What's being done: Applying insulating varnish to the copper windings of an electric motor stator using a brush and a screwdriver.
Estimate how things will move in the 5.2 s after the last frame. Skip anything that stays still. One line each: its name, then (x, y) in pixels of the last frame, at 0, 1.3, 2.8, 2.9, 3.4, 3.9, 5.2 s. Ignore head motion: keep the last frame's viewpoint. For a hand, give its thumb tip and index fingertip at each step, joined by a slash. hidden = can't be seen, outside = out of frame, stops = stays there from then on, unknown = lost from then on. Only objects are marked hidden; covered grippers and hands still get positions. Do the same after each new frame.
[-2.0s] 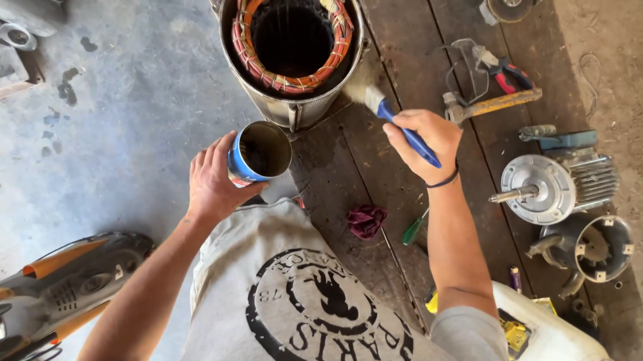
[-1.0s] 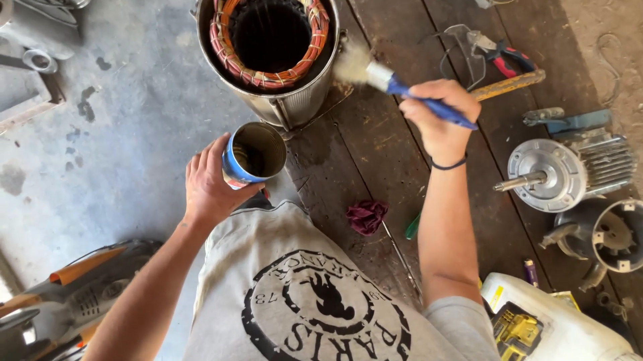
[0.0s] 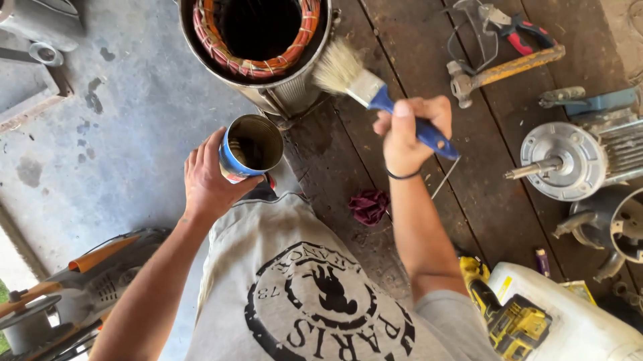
blue-handled paintbrush: (384, 101) (379, 82) (332, 131) (321, 120) (310, 129) (314, 144) (324, 156)
blue and white varnish can: (251, 147) (250, 145) (220, 144) (221, 142) (214, 127) (194, 107) (186, 140)
left hand: (262, 183)/(222, 132) (259, 180)/(219, 126) (235, 177)/(188, 129) (233, 176)/(189, 126) (219, 162)/(190, 101) (197, 142)/(172, 81) (193, 173)/(163, 116)
right hand: (392, 103)/(397, 117) (394, 71)/(395, 103) (348, 114)/(353, 146) (329, 109)/(337, 142) (322, 124)/(323, 163) (330, 147)/(324, 187) (354, 147)/(346, 169)

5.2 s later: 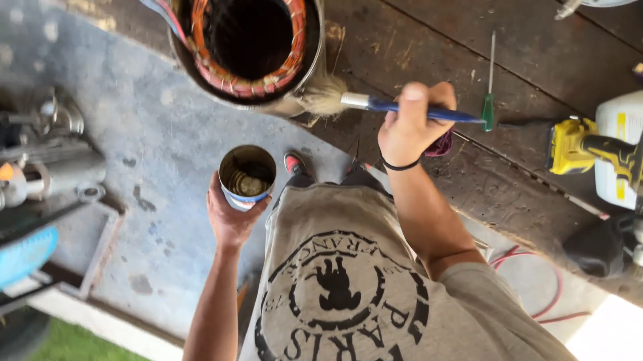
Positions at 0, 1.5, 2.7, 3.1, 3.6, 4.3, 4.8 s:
blue-handled paintbrush: (384, 106) (340, 129) (294, 156) (295, 164) (253, 221) (298, 201) (292, 149)
blue and white varnish can: (247, 176) (216, 177) (188, 180) (209, 179) (231, 193) (239, 194) (229, 182)
left hand: (270, 201)/(218, 169) (231, 202)/(192, 167) (208, 206)/(162, 163) (218, 206)/(181, 162) (241, 210)/(214, 183) (257, 205)/(204, 190) (246, 199)/(194, 172)
right hand: (409, 78)/(413, 104) (334, 97)/(374, 132) (285, 165)/(294, 171) (294, 175)/(300, 173) (242, 218)/(248, 216) (293, 196)/(301, 198) (295, 166)/(298, 163)

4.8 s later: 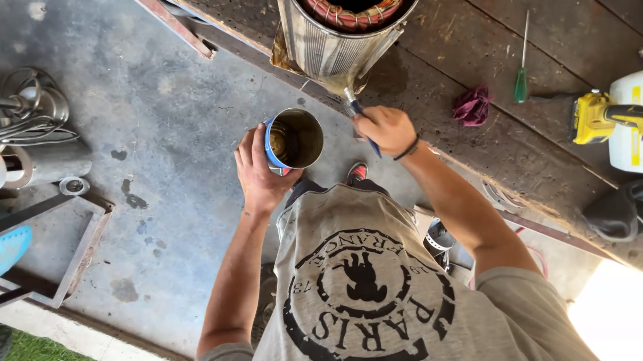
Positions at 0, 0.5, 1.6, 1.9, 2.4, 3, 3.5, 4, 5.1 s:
blue-handled paintbrush: (357, 108) (366, 102) (332, 112) (332, 113) (326, 102) (318, 107) (289, 95) (298, 83) (282, 87)
blue and white varnish can: (291, 140) (283, 157) (210, 148) (188, 148) (167, 146) (177, 149) (154, 146) (142, 139) (140, 139)
left hand: (303, 161)/(262, 125) (299, 174)/(249, 142) (222, 168)/(188, 122) (202, 172)/(166, 118) (184, 174)/(144, 117) (192, 176)/(155, 120) (181, 173)/(135, 120) (172, 166)/(125, 114) (171, 169)/(123, 116)
right hand: (358, 125)/(361, 123) (358, 117)/(364, 121) (323, 117)/(324, 121) (318, 119)/(321, 119) (318, 108)/(318, 112) (311, 110)/(313, 117) (282, 108)/(293, 117) (295, 90)/(293, 104) (276, 98)/(278, 100)

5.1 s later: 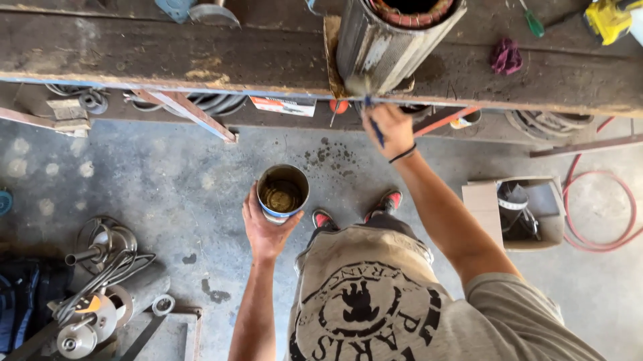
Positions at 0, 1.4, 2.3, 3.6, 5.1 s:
blue-handled paintbrush: (368, 104) (371, 163) (249, 12) hidden outside
blue and white varnish can: (282, 193) (347, 168) (234, 32) (225, 23) (225, 23)
motor stator with copper windings: (396, 40) (396, 40) (396, 40) (401, 25) (391, 78)
left hand: (301, 215)/(254, 185) (352, 191)/(329, 148) (249, 49)/(209, 16) outside outside
right hand: (366, 115)/(369, 116) (358, 166)/(359, 158) (311, 110)/(314, 109) outside outside

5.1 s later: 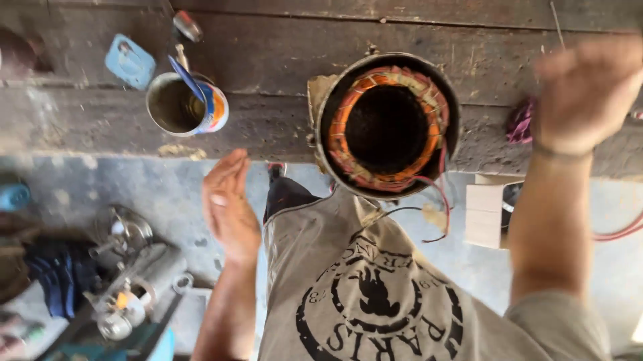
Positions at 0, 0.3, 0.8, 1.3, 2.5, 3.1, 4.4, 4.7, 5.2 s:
blue-handled paintbrush: (190, 83) (190, 83) (190, 83) (208, 93) (307, 211) (292, 191) (314, 201) (330, 222) (327, 212)
blue and white varnish can: (187, 104) (187, 104) (187, 104) (197, 108) (192, 119) (190, 129) (173, 129) stops
left hand: (216, 194)/(231, 166) (96, 156)/(168, 159) (142, 160)/(144, 141) (203, 140)/(153, 91) (201, 150)/(163, 98) (197, 153)/(160, 108) (197, 201)/(184, 180) (209, 214)/(214, 203) (219, 227)/(228, 220)
right hand: (631, 77)/(584, 61) (479, 254)/(473, 256) (311, 250)/(319, 242) (249, 223)/(257, 210) (275, 247)/(281, 251) (260, 221)/(266, 222) (296, 230)/(300, 230) (301, 254)/(304, 257) (297, 246)/(300, 249)

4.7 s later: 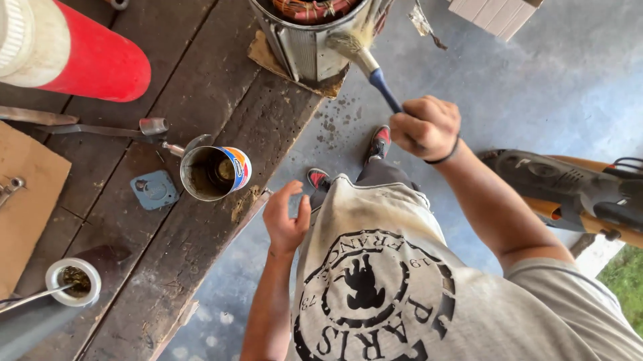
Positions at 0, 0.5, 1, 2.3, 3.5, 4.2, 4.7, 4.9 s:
blue-handled paintbrush: (376, 76) (366, 75) (352, 93) (383, 64) (378, 73) (388, 75) (385, 74) (366, 103)
left hand: (304, 196)/(297, 184) (321, 198)/(320, 184) (319, 198)/(316, 184) (300, 206)/(298, 201) (291, 206)/(290, 201) (290, 211)/(288, 207) (289, 209)/(287, 205) (291, 205)/(289, 202)
right hand: (390, 123)/(393, 121) (379, 124)/(384, 121) (366, 125)/(369, 119) (388, 112)/(393, 101) (385, 115)/(389, 111) (406, 117)/(410, 117) (400, 118)/(404, 119) (380, 126)/(383, 121)

